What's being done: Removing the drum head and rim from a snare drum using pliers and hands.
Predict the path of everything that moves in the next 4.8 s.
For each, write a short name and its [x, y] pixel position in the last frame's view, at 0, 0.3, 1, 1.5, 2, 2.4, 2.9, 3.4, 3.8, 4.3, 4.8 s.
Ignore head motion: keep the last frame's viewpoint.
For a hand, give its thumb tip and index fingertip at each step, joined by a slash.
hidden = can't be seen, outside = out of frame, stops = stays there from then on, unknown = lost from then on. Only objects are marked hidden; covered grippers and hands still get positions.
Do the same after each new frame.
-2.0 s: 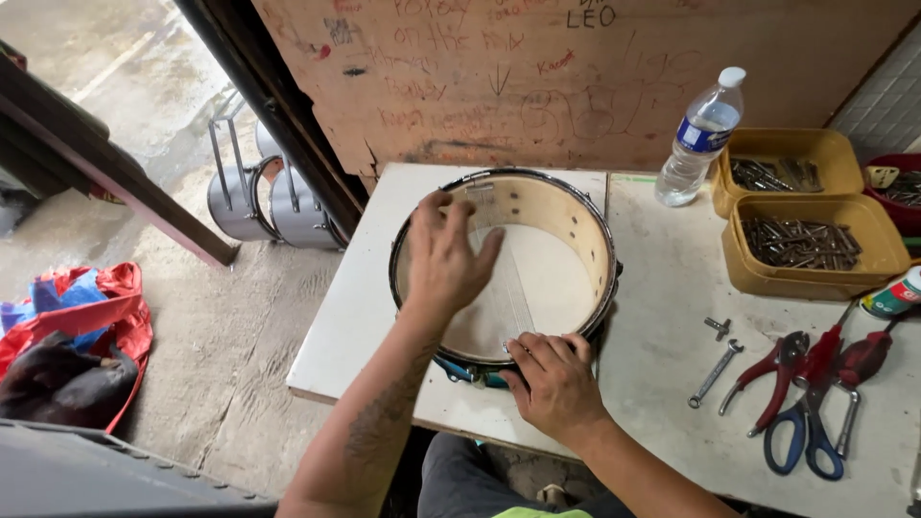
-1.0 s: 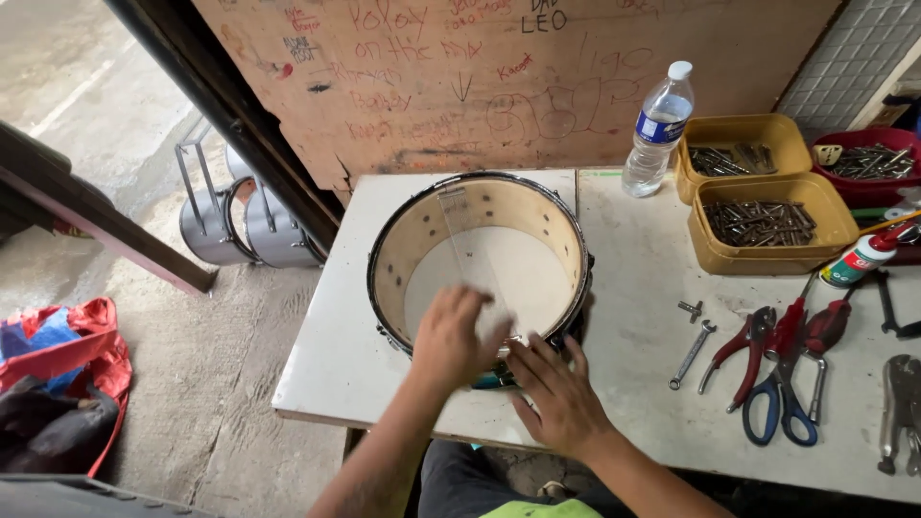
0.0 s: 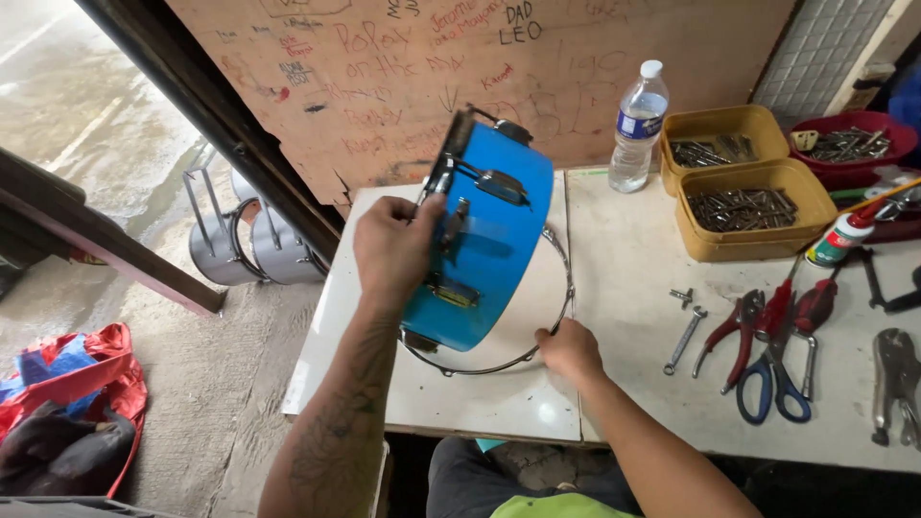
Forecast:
blue snare drum: [479, 230] [430, 236] [398, 259] [414, 300] [413, 317] [428, 311] [460, 301] [474, 310] [449, 304] [371, 297] [385, 312]
metal drum rim: [497, 299] [489, 283] [456, 263] [459, 298] [479, 288] [559, 235] [567, 228] [570, 227] [566, 211] [557, 219] [546, 225]
left hand: [446, 197]/[423, 216] [357, 195]/[360, 222] [250, 258]/[276, 275] [281, 324]/[296, 339] [302, 349]/[330, 346] [333, 353]/[349, 342] [399, 357]/[368, 369] [408, 388]/[402, 398] [376, 360]/[381, 358] [326, 361]/[289, 336] [323, 372]/[299, 347]
right hand: [538, 335]/[549, 344] [563, 273]/[592, 255] [397, 325]/[416, 247] [378, 370]/[365, 357] [430, 357]/[422, 351] [604, 273]/[600, 232] [572, 291]/[565, 267] [576, 286]/[578, 261] [574, 262]/[580, 241] [543, 280]/[540, 258] [544, 299]/[532, 283]

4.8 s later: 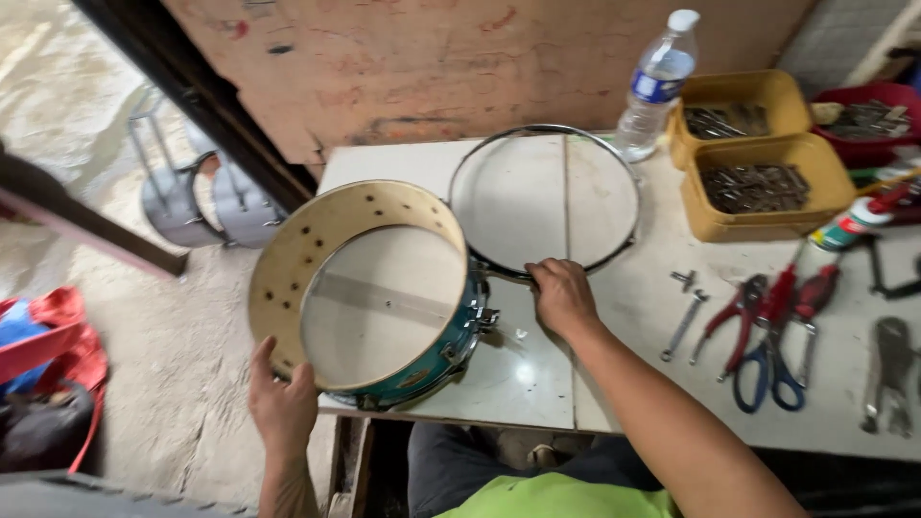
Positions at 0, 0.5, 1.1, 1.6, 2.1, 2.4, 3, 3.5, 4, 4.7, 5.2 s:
blue-handled scissors: [773, 342] [773, 342] [773, 342] [770, 347] [748, 382] [623, 379] [473, 418] [479, 402] [496, 365] stops
left hand: [300, 370]/[271, 340] [337, 337]/[301, 312] [510, 367]/[504, 340] [574, 413]/[573, 395] [630, 453]/[637, 439] [579, 442]/[575, 429] [492, 477]/[470, 466] [490, 452]/[472, 462] [506, 406]/[494, 424] [504, 402]/[480, 427] [514, 411]/[480, 431]
right hand: [538, 282]/[525, 264] [836, 336]/[832, 326] [798, 341]/[795, 345] [757, 372]/[783, 370] [716, 405]/[729, 395] [584, 399]/[605, 395] [519, 328]/[514, 333] [515, 334]/[510, 345] [514, 335]/[517, 353] [519, 335]/[512, 341] [521, 336]/[511, 347]

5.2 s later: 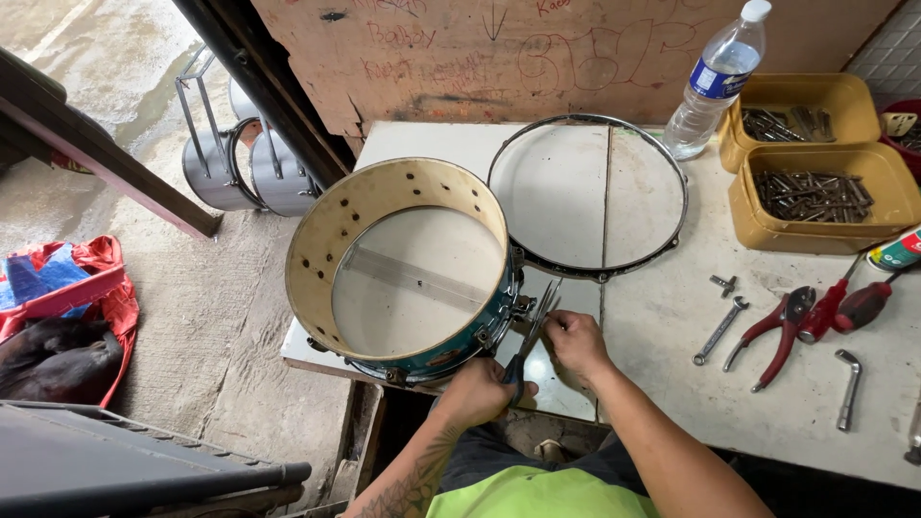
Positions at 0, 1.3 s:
blue-handled scissors: [528, 342] [484, 400]
left hand: [539, 390]/[503, 405] [472, 456]/[439, 451]

